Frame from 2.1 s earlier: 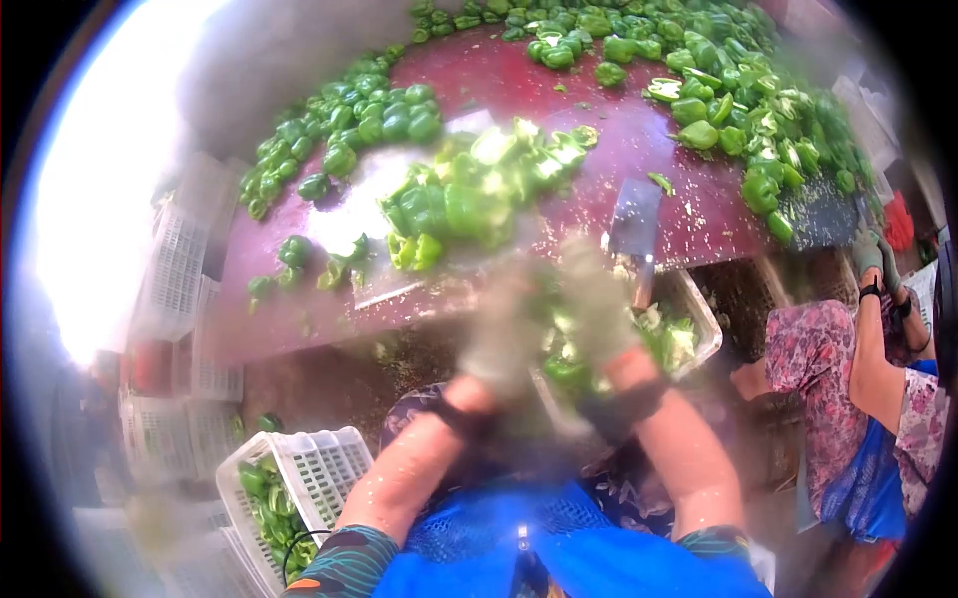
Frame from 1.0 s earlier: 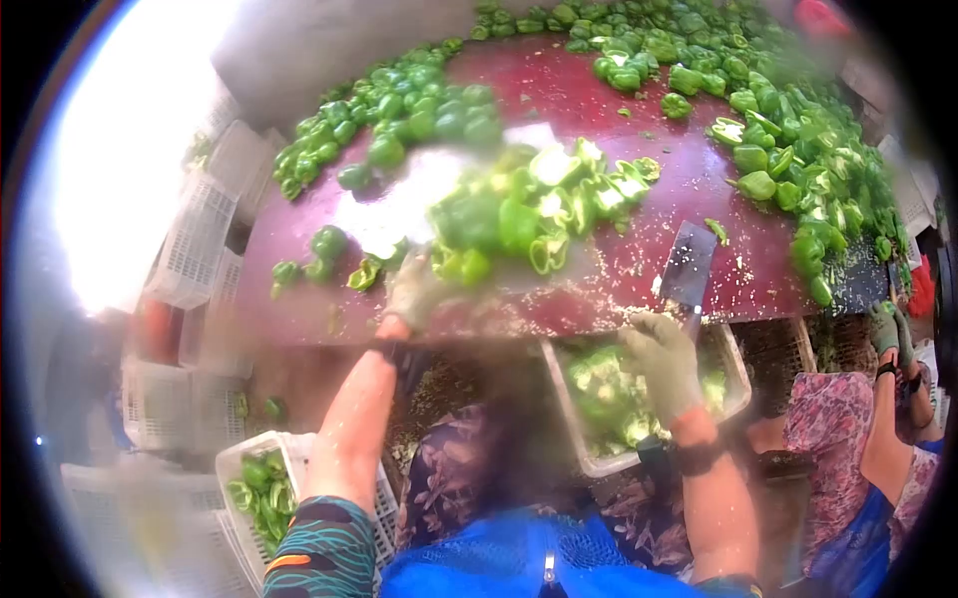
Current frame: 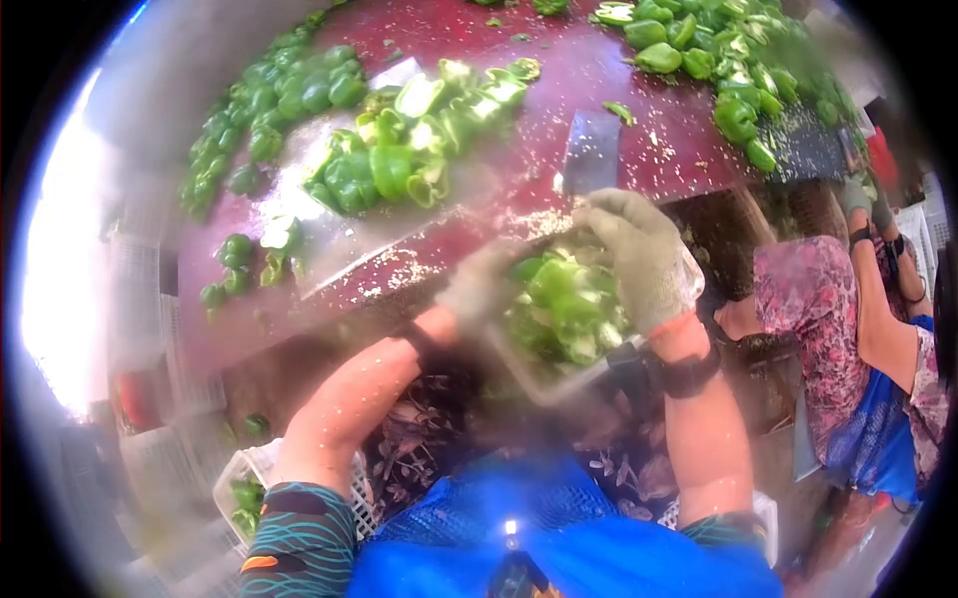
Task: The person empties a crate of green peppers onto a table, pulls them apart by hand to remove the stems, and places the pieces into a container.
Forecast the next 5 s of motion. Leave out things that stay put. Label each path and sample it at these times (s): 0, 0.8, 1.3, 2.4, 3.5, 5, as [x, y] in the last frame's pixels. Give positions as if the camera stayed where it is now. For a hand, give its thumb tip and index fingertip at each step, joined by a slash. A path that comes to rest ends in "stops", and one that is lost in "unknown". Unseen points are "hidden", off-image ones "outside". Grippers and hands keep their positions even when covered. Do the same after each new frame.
green pepper half: [427, 182] [427, 182] [426, 172] [486, 266] [490, 280] hidden
left hand: [524, 281]/[543, 251] [557, 358]/[560, 353] [429, 174]/[427, 168] [491, 251]/[490, 222] [479, 278]/[484, 231] [295, 238]/[302, 236]
right hand: [594, 214]/[586, 201] [638, 218]/[627, 212] [610, 210]/[605, 199] [495, 264]/[511, 249] [486, 231]/[471, 213] [485, 245]/[484, 243]

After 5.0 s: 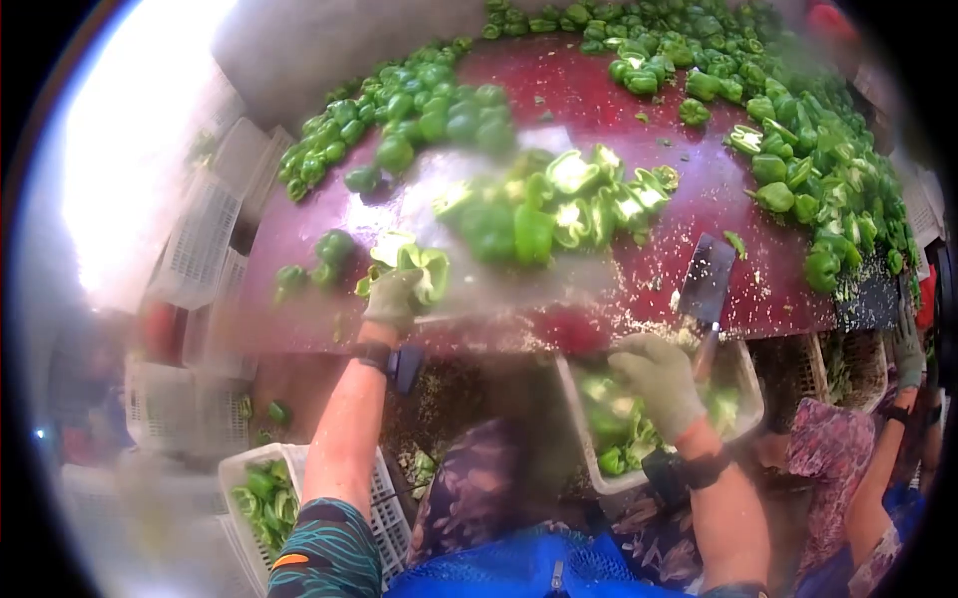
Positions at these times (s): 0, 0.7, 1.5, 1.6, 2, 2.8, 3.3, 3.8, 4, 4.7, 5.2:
green pepper half: [425, 275] [647, 380] [596, 380] [595, 379] [594, 374] [619, 376] [607, 384] [588, 386] [597, 388] [608, 388] [612, 385]
left hand: [418, 268]/[425, 268] [643, 394]/[654, 355] [610, 372]/[619, 347] [602, 363]/[613, 339] [589, 348]/[596, 322] [630, 372]/[633, 336] [598, 353]/[618, 330] [609, 377]/[613, 346] [588, 338]/[619, 343] [609, 363]/[630, 354] [614, 363]/[630, 356]
right hand: [621, 356]/[616, 351] [636, 414]/[627, 403] [592, 388]/[595, 381] [600, 390]/[599, 385] [624, 384]/[619, 382] [616, 392]/[618, 377] [636, 401]/[627, 384] [624, 427]/[608, 404] [616, 420]/[615, 407] [616, 414]/[612, 408] [615, 412]/[617, 409]

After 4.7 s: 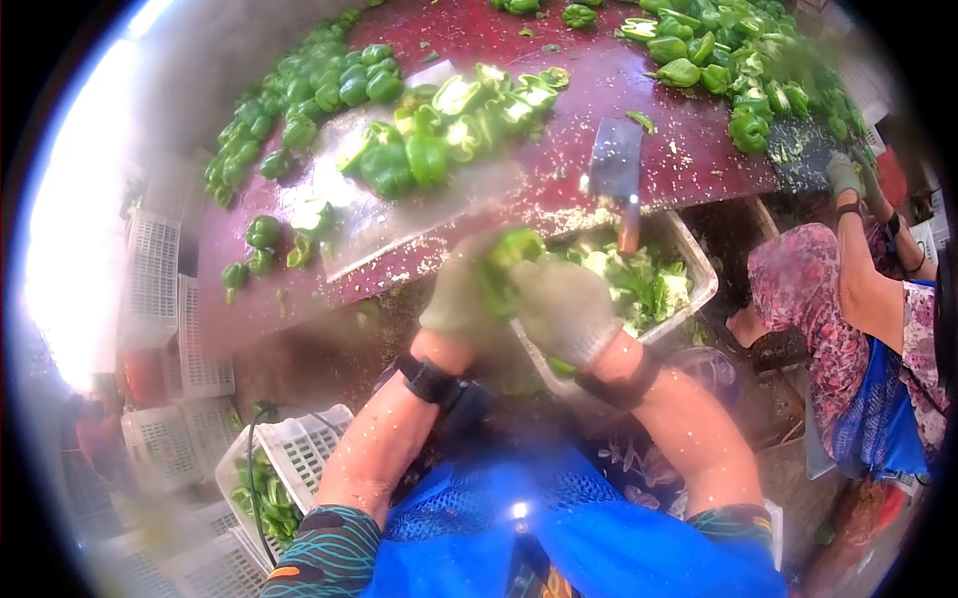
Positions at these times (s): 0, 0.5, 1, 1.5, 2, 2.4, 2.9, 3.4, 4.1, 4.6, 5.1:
green pepper half: [509, 266] [514, 264] [468, 235] [374, 258] [214, 437] hidden hidden hidden hidden hidden hidden
green pepper half: [313, 218] [313, 218] [313, 218] [313, 218] [313, 218] [312, 212] [362, 216] [529, 252] [476, 243] [487, 270] [483, 283]
left hand: [500, 239]/[521, 227] [509, 241]/[528, 233] [461, 231]/[462, 192] [405, 293]/[396, 237] [220, 435]/[204, 432] [322, 223]/[303, 206] [373, 226]/[362, 201] [515, 252]/[513, 214] [493, 252]/[466, 207] [496, 264]/[493, 223] [494, 295]/[502, 244]
right hand: [526, 291]/[523, 287] [524, 289]/[526, 286] [573, 246]/[573, 219] [576, 199]/[571, 183] [552, 228]/[548, 219] [541, 227]/[539, 225] [504, 237]/[501, 231] [544, 263]/[526, 231] [495, 277]/[495, 251] [499, 297]/[490, 278] [479, 325]/[462, 282]

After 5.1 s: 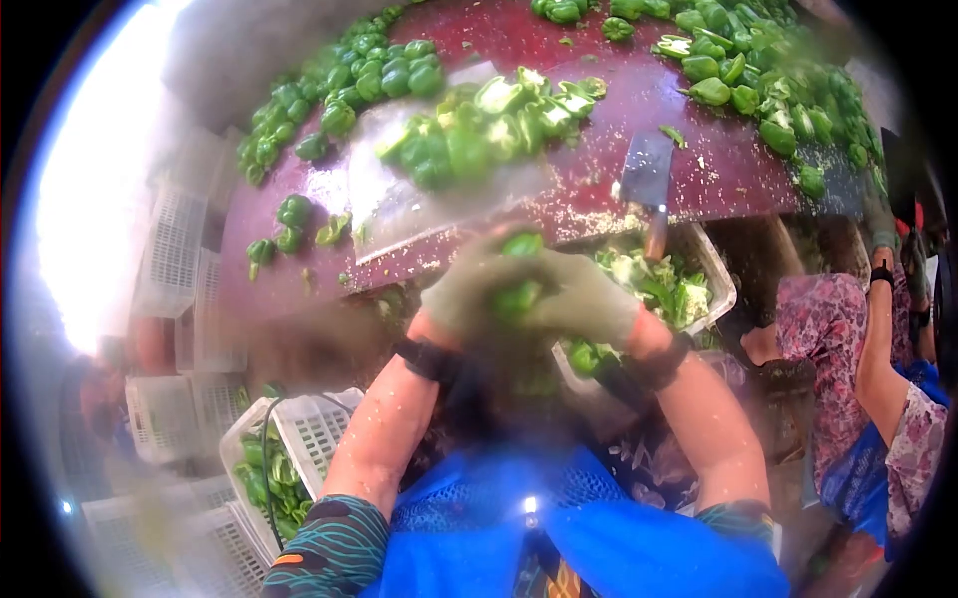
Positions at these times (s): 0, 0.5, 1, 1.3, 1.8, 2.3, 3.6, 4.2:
green pepper half: [518, 272] [518, 263] [516, 234] [576, 231] [405, 285] [206, 389] hidden hidden
green pepper half: [430, 161] [430, 161] [430, 161] [430, 161] [430, 161] [430, 161] [511, 265] [496, 237]
left hand: [529, 283]/[539, 237] [519, 241]/[522, 228] [485, 209]/[495, 192] [559, 230]/[547, 196] [442, 275]/[431, 254] [228, 366]/[225, 358] [508, 278]/[517, 205] [517, 246]/[507, 211]
right hand: [513, 310]/[500, 268] [534, 276]/[538, 260] [607, 256]/[613, 234] [558, 226]/[559, 196] [567, 221]/[561, 203] [557, 246]/[550, 234] [523, 258]/[518, 235] [543, 279]/[542, 267]

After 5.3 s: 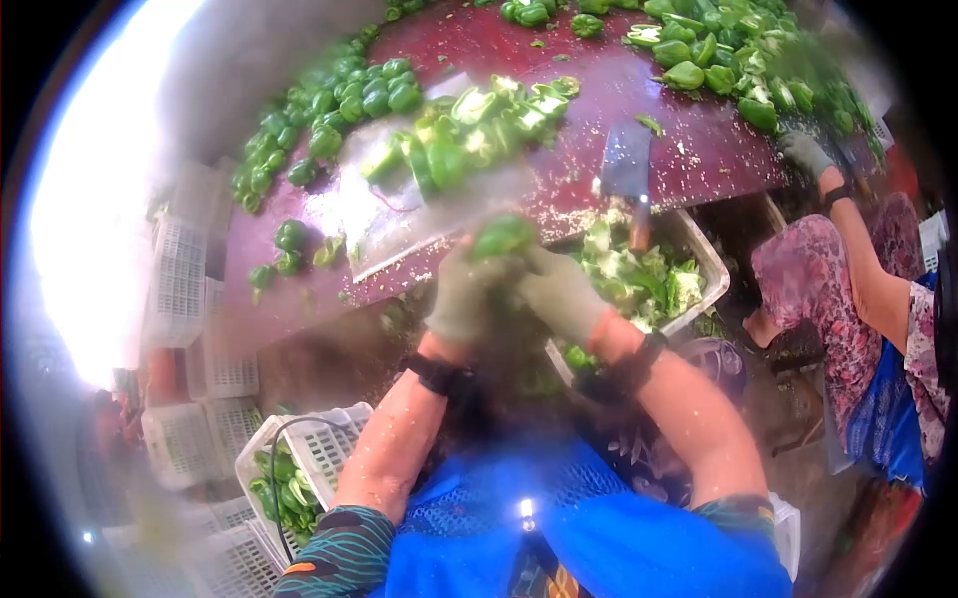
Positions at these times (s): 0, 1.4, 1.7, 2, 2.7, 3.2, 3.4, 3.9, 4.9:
green pepper half: [503, 242] [547, 242] [276, 342] [252, 477] hidden hidden hidden hidden hidden
green pepper half: [419, 166] [419, 166] [419, 166] [419, 166] [416, 163] [495, 227] [519, 221] [511, 245] [486, 235]
left hand: [519, 266]/[512, 214] [531, 270]/[520, 198] [293, 358]/[260, 333] [247, 455]/[230, 450] [419, 183]/[413, 156] [482, 256]/[488, 188] [508, 241]/[500, 199] [513, 252]/[514, 208] [464, 220]/[475, 203]
right hand: [512, 272]/[503, 267] [561, 204]/[540, 195] [568, 209]/[563, 205] [536, 239]/[531, 235] [535, 246]/[531, 238] [523, 233]/[507, 213] [542, 244]/[535, 216] [524, 276]/[516, 248] [562, 253]/[558, 239]

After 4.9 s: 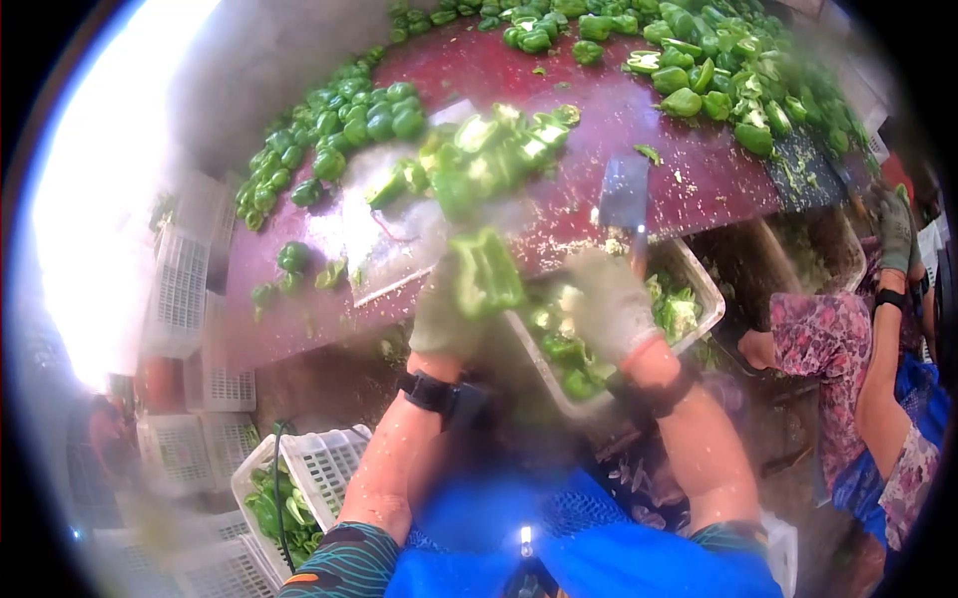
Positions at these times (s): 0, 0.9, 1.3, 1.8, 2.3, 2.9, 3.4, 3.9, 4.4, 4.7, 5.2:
green pepper half: [485, 272] [518, 270] [295, 366] hidden hidden hidden hidden hidden hidden hidden hidden
large green pepper half: [454, 193] [454, 193] [454, 193] [454, 193] [450, 189] [507, 286] [529, 284] [510, 297] [510, 307] [494, 289] [471, 205]
left hand: [464, 256]/[475, 239] [520, 280]/[511, 246] [312, 381]/[289, 346] [269, 378]/[249, 365] [460, 203]/[440, 170] [470, 334]/[502, 251] [521, 334]/[496, 236] [509, 320]/[513, 268] [499, 320]/[507, 270] [491, 308]/[482, 250] [457, 223]/[466, 164]
right hand: [559, 288]/[556, 275] [523, 322]/[513, 313] [567, 301]/[562, 289] [549, 320]/[544, 311] [553, 318]/[553, 315] [517, 313]/[500, 257] [541, 281]/[544, 266] [530, 299]/[538, 283] [549, 279]/[541, 276] [535, 314]/[522, 293] [587, 258]/[584, 245]

